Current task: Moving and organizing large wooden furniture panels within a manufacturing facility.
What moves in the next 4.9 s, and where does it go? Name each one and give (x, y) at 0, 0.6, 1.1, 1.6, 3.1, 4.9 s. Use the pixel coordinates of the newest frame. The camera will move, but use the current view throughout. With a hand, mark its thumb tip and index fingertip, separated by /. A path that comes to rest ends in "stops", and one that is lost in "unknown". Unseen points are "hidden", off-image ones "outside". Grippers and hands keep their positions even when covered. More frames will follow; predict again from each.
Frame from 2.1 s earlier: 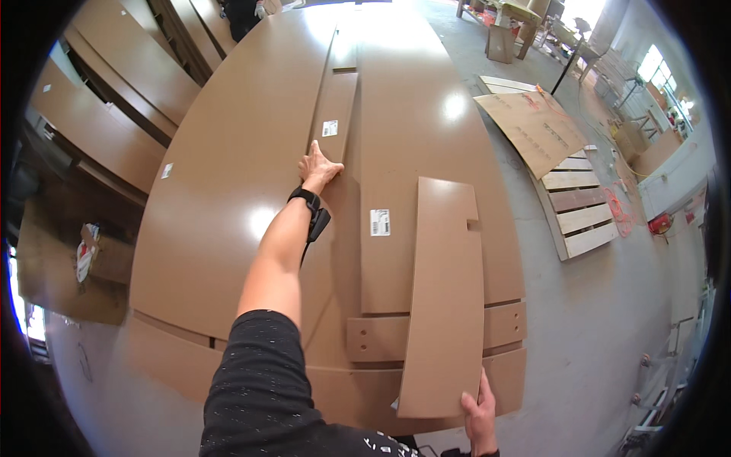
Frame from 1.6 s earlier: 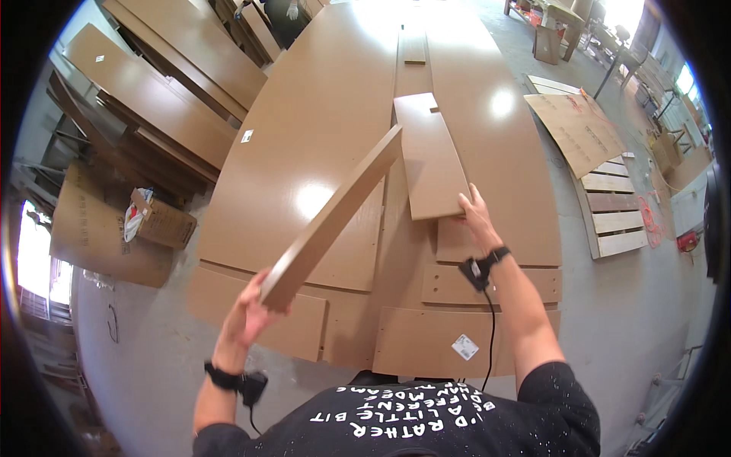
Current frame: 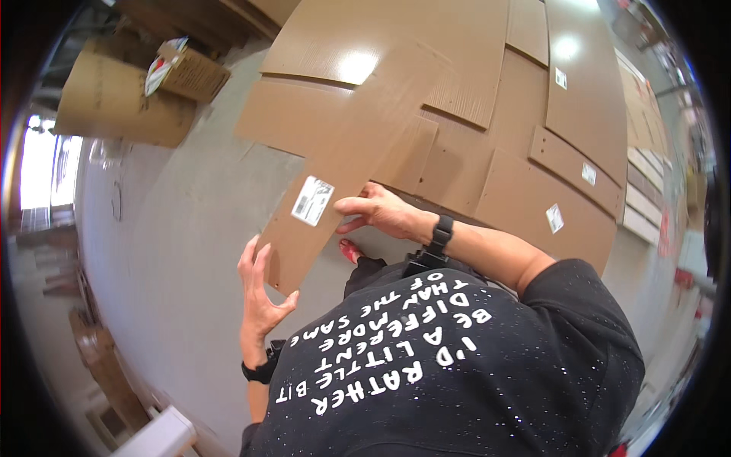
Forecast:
narrow brown plank with white label: (348, 166) (269, 138) (208, 112) (210, 102) (333, 73) hidden
left hand: (292, 293)/(266, 246) (219, 227)/(184, 211) (176, 172)/(156, 145) (159, 132)/(158, 107) (203, 55)/(209, 54) outside
right hand: (340, 205)/(329, 194) (212, 223)/(209, 214) (183, 96)/(189, 95) (204, 59)/(207, 66) (325, 73)/(339, 63) outside

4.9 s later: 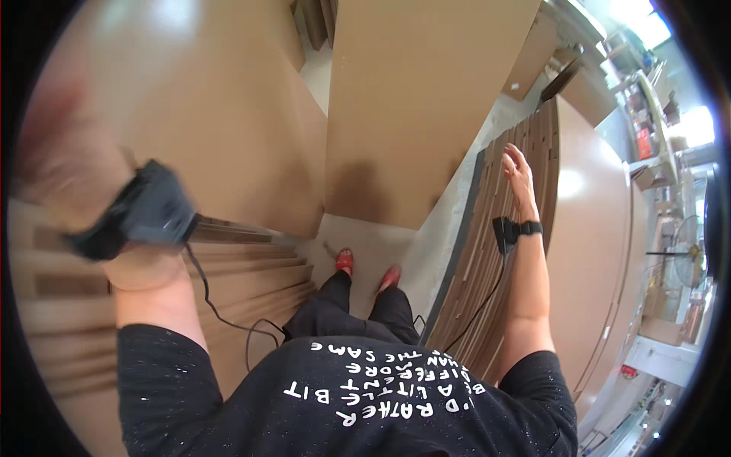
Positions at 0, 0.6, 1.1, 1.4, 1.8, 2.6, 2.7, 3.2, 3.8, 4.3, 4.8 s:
large glossy brown panel: (411, 97) (368, 150) (359, 171) (370, 169) (434, 140) (518, 249) (516, 275) (471, 414) (438, 449) outside outside
left hand: (119, 52)/(160, 8) (295, 158)/(292, 162) (298, 182)/(294, 187) (300, 186)/(298, 191) (339, 174)/(340, 181) (316, 329)/(318, 326) (315, 348)/(318, 345) (313, 417)/(314, 407) (295, 453)/(294, 441) outside outside
right hand: (503, 159)/(505, 149) (432, 192)/(432, 193) (420, 210)/(422, 208) (427, 222)/(428, 222) (473, 241)/(476, 244) (478, 421)/(479, 408) (469, 438)/(475, 422) outside outside outside outside

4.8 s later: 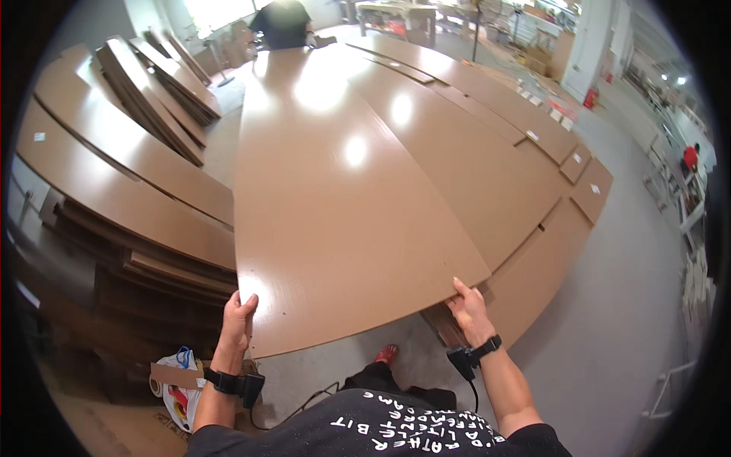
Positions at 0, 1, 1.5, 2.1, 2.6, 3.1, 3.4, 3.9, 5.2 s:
large glossy brown panel: (331, 166) (374, 154) (367, 170) (398, 167) (435, 164) (496, 202) (506, 198) (520, 179) (526, 167)
left hand: (253, 296)/(254, 288) (342, 304)/(334, 296) (318, 310)/(317, 310) (377, 274)/(367, 271) (393, 255)/(384, 251) (465, 257)/(452, 254) (482, 264)/(459, 266) (496, 265)/(484, 263) (528, 244)/(523, 247)
right hand: (455, 280)/(453, 274) (500, 274)/(493, 275) (491, 281)/(484, 282) (516, 252)/(507, 253) (532, 222)/(524, 225) (583, 209)/(576, 211) (591, 223)/(584, 225) (596, 219)/(590, 221) (592, 202)/(586, 205)

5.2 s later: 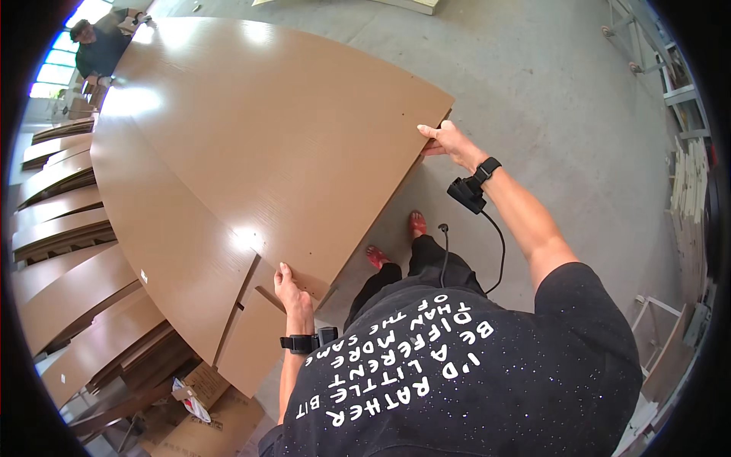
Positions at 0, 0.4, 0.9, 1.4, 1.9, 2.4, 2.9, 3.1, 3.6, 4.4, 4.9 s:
large glossy brown panel: (268, 126) (269, 137) (277, 136) (282, 134) (290, 140) (285, 143) (288, 145) (290, 148) (292, 141) (297, 132) (301, 123)
left hand: (281, 264)/(284, 263) (263, 288)/(248, 283) (300, 279)/(281, 274) (304, 277)/(285, 273) (296, 287)/(284, 284) (296, 287)/(281, 287) (295, 291)/(281, 293) (298, 289)/(282, 291) (298, 289)/(282, 293) (286, 288)/(282, 292) (285, 289)/(282, 294)
right hand: (421, 127)/(417, 130) (456, 88)/(462, 100) (439, 104)/(434, 96) (449, 96)/(437, 96) (431, 110)/(429, 110) (416, 113)/(420, 113) (420, 124)/(419, 115) (425, 129)/(418, 116) (430, 142)/(418, 117) (431, 139)/(422, 115) (433, 137)/(423, 113)

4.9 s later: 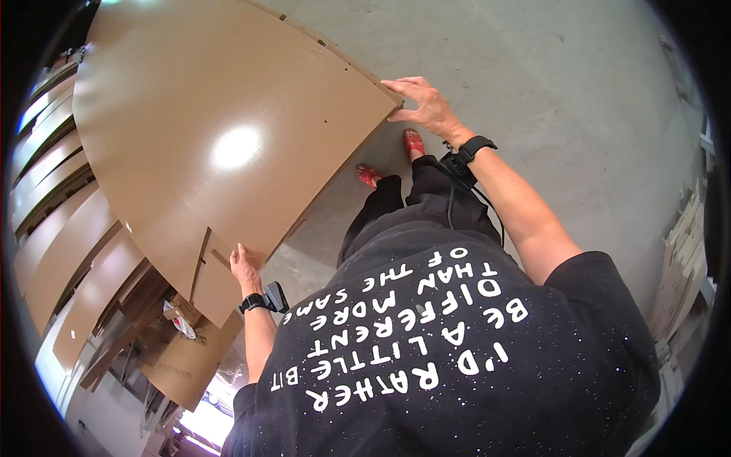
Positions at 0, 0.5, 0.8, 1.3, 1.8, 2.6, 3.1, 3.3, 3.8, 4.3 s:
large glossy brown panel: (238, 89) (231, 116) (239, 121) (238, 120) (229, 103) (233, 99) (179, 75) (164, 73) (187, 53) (181, 50)
left hand: (238, 245)/(238, 245) (247, 253)/(258, 254) (253, 254)/(263, 254) (253, 255)/(262, 255) (250, 257)/(262, 263) (228, 273)/(231, 277) (243, 228)/(236, 234) (247, 229)/(238, 236) (210, 200)/(201, 207) (190, 186)/(182, 192)
right hand: (392, 118)/(386, 84) (399, 108)/(397, 87) (404, 103)/(406, 80) (408, 98)/(408, 82) (422, 56)/(399, 46) (427, 40)/(419, 38) (383, 74)/(380, 59) (383, 72)/(379, 59) outside outside

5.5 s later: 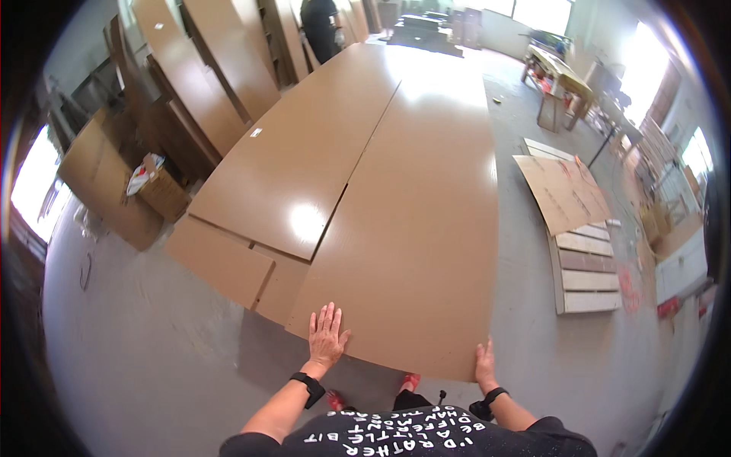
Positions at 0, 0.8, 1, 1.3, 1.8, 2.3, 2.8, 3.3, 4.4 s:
left hand: (347, 330)/(334, 309) (331, 320)/(315, 298) (298, 320)/(282, 295) (122, 367)/(118, 310) unknown
right hand: (479, 346)/(490, 335) (491, 345)/(503, 339) (484, 362)/(502, 357) (489, 387)/(509, 380) (517, 397)/(529, 380) (554, 353)/(563, 337) (574, 311)/(575, 300) (561, 199)/(560, 191) (500, 93)/(497, 93)

